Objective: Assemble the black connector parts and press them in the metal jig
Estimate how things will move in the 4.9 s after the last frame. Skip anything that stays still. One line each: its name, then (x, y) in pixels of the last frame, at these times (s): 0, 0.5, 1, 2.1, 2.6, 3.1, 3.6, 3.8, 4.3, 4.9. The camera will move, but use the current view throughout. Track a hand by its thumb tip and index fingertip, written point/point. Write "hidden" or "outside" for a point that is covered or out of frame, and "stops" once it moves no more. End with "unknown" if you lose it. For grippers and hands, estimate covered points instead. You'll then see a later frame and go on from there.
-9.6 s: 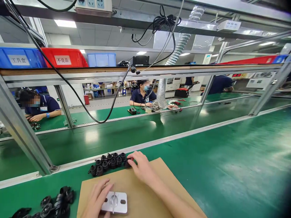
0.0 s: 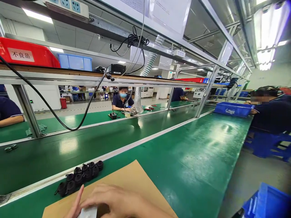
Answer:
square metal press block: (88, 213) (85, 212) (85, 216) (85, 217) (92, 194) (102, 188) (112, 182) stops
black connector part: (100, 165) (100, 165) (100, 165) (100, 165) (100, 165) (100, 165) (108, 171) (107, 177) (96, 203) (91, 212)
right hand: outside/(79, 209) outside/(77, 207) outside/(78, 208) outside (97, 204)/(92, 185) (107, 173)/(102, 164) (111, 163)/(109, 161) (111, 168)/(109, 164) (102, 192)/(94, 188) (97, 203)/(88, 196)

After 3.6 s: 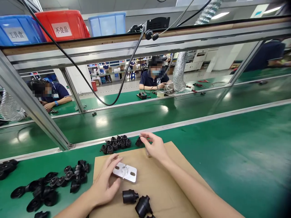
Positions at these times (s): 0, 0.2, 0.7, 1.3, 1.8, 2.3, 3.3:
square metal press block: (148, 153) (148, 153) (148, 153) (148, 153) (148, 153) (148, 153) (135, 152)
black connector part: (140, 142) (140, 147) (131, 163) (128, 168) (127, 165) (127, 166) (125, 168)
left hand: (117, 177)/(122, 159) (119, 179)/(123, 160) (122, 180)/(123, 162) (122, 178)/(122, 160) (122, 175)/(122, 160) (123, 174)/(122, 160) (123, 180)/(121, 160)
right hand: (143, 137)/(140, 135) (143, 141)/(141, 137) (135, 157)/(129, 152) (132, 163)/(124, 157) (127, 171)/(120, 164) (127, 171)/(118, 163) (137, 156)/(133, 145)

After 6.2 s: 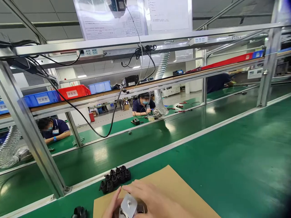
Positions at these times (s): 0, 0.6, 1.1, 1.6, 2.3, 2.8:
slotted metal jig base: hidden hidden (127, 216) (122, 214) (124, 216) outside
square metal press block: (129, 205) (130, 205) (130, 207) (126, 203) (128, 207) (128, 211)
right hand: outside/(122, 191) outside/(123, 190) outside/(122, 193) outside/(125, 202) outside/(124, 204) outside/(118, 208)

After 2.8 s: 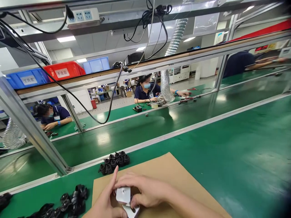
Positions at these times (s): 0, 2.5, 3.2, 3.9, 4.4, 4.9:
slotted metal jig base: (130, 209) hidden (127, 196) (123, 195) (125, 195) (128, 197)
square metal press block: (123, 194) (125, 188) hidden hidden (135, 172) (135, 172)
black connector part: hidden hidden (125, 186) outside outside outside
black connector part: (126, 160) (126, 160) (126, 160) (131, 164) (131, 173) (132, 182)
left hand: (131, 217)/(116, 167) (133, 200)/(113, 165) (124, 193)/(123, 177) outside/(132, 212) (120, 205)/(122, 179) (125, 209)/(122, 180)
right hand: (131, 209)/(113, 190) (125, 204)/(114, 184) (144, 170)/(138, 159) (134, 159)/(133, 160) (133, 164)/(136, 168) (129, 171)/(132, 175)

